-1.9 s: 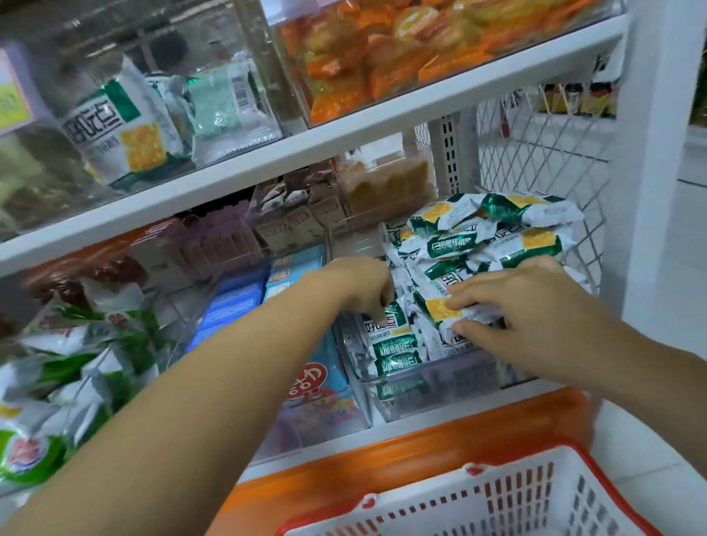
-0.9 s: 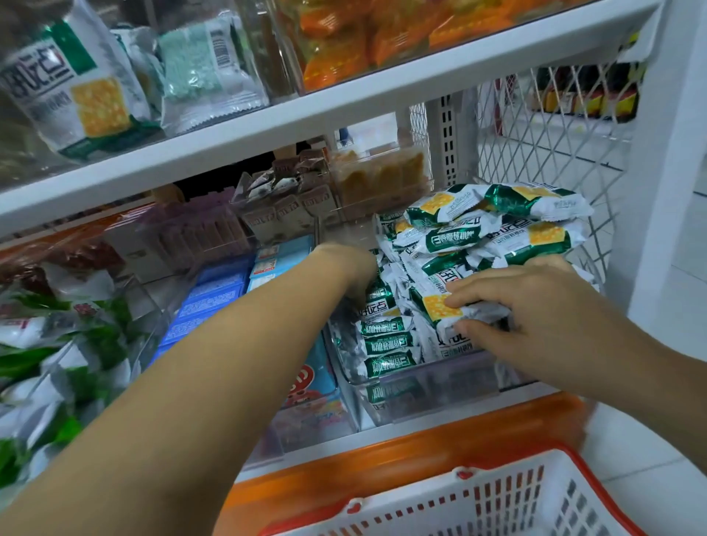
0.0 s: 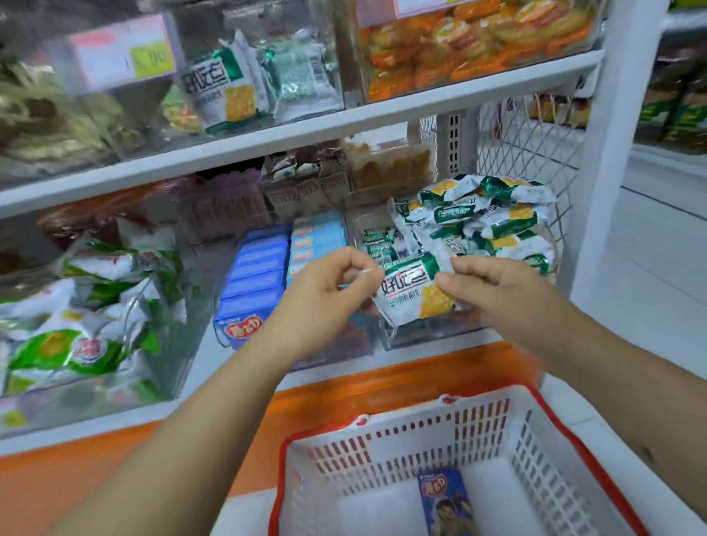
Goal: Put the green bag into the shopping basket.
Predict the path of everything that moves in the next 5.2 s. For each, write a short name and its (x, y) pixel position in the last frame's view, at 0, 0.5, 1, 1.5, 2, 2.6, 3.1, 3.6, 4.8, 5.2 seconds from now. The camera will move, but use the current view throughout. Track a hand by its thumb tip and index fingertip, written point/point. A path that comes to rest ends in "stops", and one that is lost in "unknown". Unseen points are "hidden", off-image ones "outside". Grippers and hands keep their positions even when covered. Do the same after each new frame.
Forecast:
green and white cracker packet: (413, 290) (418, 365) (413, 370) (410, 376) (411, 390) (396, 393) (426, 384) (386, 241) (388, 270) (388, 270)
left hand: (381, 273)/(379, 285) (396, 381)/(391, 381) (371, 385)/(377, 389) (357, 371)/(381, 378) (367, 376)/(353, 336) (359, 368)/(344, 330) (440, 412)/(439, 341) (383, 237)/(381, 226) (387, 271)/(390, 258) (383, 254)/(379, 244)
right hand: (426, 276)/(430, 254) (449, 345)/(445, 355) (447, 349)/(447, 361) (458, 332)/(448, 361) (444, 361)/(444, 344) (426, 408)/(411, 354) (440, 385)/(426, 349) (447, 248)/(442, 236) (446, 264)/(427, 256) (442, 261)/(428, 256)

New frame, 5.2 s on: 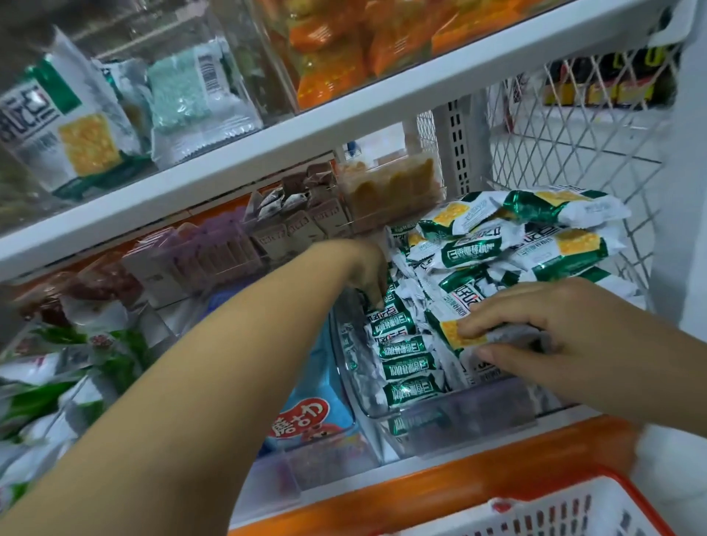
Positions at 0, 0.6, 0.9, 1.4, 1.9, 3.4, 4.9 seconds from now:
green and white cracker packet: hidden (394, 293) (372, 284) outside outside outside outside
left hand: (385, 308)/(380, 290) (395, 302)/(374, 283) (378, 268)/(355, 272) (390, 467)/(373, 434) outside outside outside
right hand: (463, 348)/(440, 336) (468, 347)/(441, 332) (465, 352)/(441, 332) (456, 438)/(433, 379) outside outside outside

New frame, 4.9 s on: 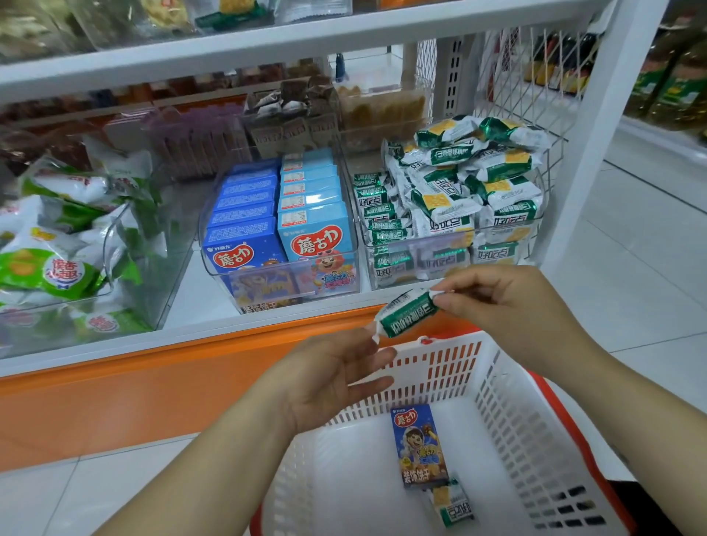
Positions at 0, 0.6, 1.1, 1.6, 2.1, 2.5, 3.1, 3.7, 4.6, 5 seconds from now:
green and white cracker packet: (407, 314) (412, 224) (381, 164) (372, 177) (374, 205) stops
green and white cracker packet: hidden hidden hidden hidden hidden (379, 183) (379, 157) (395, 203) (407, 296) (403, 306)
left hand: (386, 332)/(394, 332) (406, 231)/(412, 208) (382, 157)/(374, 138) (372, 176)/(368, 159) (374, 201)/(380, 197) (367, 197)/(363, 189) (377, 143)/(368, 149) (362, 191)/(374, 203) (364, 301)/(380, 306) (364, 293)/(387, 294)
right hand: (432, 296)/(429, 292) (417, 174)/(417, 179) (432, 176)/(428, 108) (440, 195)/(428, 125) (439, 195)/(427, 125) (438, 196)/(426, 124) (439, 193)/(424, 118) (428, 211)/(425, 223) (442, 290)/(445, 298) (439, 289)/(437, 286)

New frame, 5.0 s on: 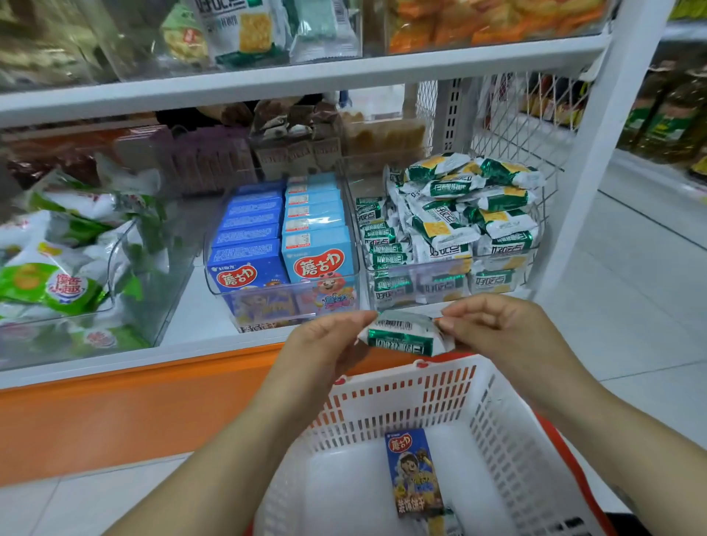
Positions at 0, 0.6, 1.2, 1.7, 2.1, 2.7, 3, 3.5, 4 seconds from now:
green and white cracker packet: (404, 334) (407, 337) (403, 329) (447, 285) (393, 140) (384, 193) (384, 199) stops
green and white cracker packet: hidden hidden hidden hidden hidden hidden hidden (365, 208) (373, 163)
left hand: (365, 317)/(388, 319) (378, 330)/(380, 321) (363, 320)/(361, 304) (424, 296)/(438, 269) (379, 168)/(367, 165) (371, 205)/(367, 198) (376, 203)/(379, 201) (384, 205)/(386, 192) (368, 140)/(371, 143)
right hand: (438, 317)/(437, 313) (440, 316)/(442, 285) (422, 327)/(412, 311) (423, 272)/(426, 268) (431, 200)/(430, 137) (432, 202)/(418, 155) (431, 203)/(417, 156) (434, 203)/(416, 157) (427, 200)/(417, 148)

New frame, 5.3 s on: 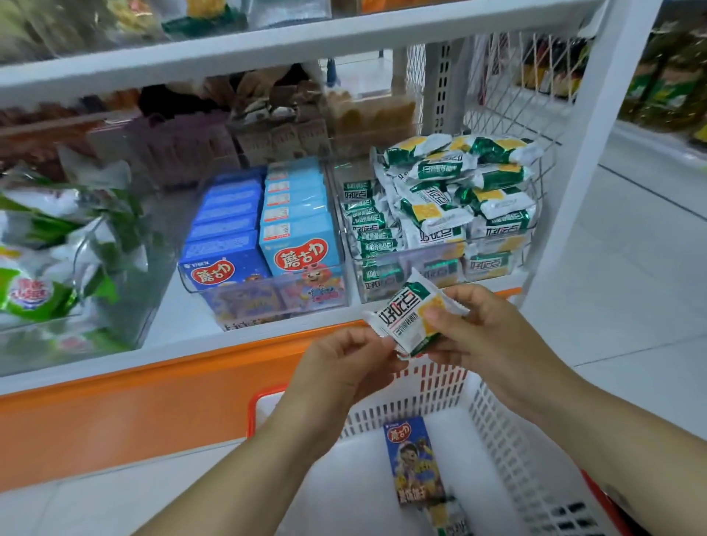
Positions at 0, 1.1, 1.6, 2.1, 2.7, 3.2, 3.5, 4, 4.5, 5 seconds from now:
green and white cracker packet: (414, 314) (407, 321) (406, 322) (413, 335) (402, 323) (385, 209) (345, 137) (354, 156) (358, 194) (358, 197)
left hand: (395, 342)/(395, 351) (365, 331)/(368, 311) (354, 322)/(372, 328) (391, 352)/(381, 340) (356, 320)/(354, 296) (399, 232)/(395, 184) (343, 157)/(333, 133) (360, 161)/(341, 154) (357, 194)/(360, 189) (345, 186)/(343, 182)
right hand: (420, 306)/(422, 298) (439, 306)/(439, 310) (431, 307)/(435, 313) (435, 313)/(430, 304) (434, 321)/(417, 283) (415, 199)/(408, 176) (416, 161)/(407, 109) (417, 168)/(400, 141) (431, 166)/(395, 149) (432, 167)/(395, 149)

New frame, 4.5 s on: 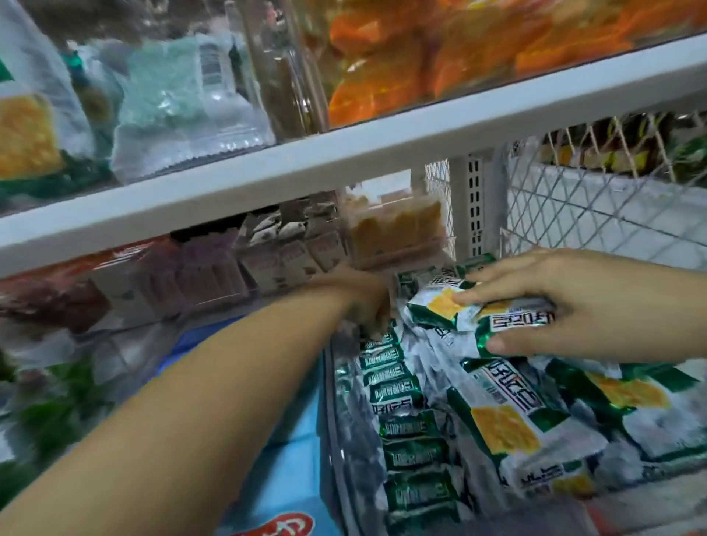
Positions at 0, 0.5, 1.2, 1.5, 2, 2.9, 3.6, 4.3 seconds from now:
green and white cracker packet: hidden (379, 326) (354, 310) outside outside outside outside outside
green and white cracker packet: hidden hidden hidden hidden (372, 508) (372, 508) (372, 508) (403, 367)
left hand: (378, 335)/(381, 327) (361, 322)/(357, 318) (320, 285)/(333, 293) outside outside outside outside (401, 361)/(394, 307)
right hand: (502, 358)/(426, 305) (506, 360)/(426, 306) (472, 362)/(429, 276) unknown

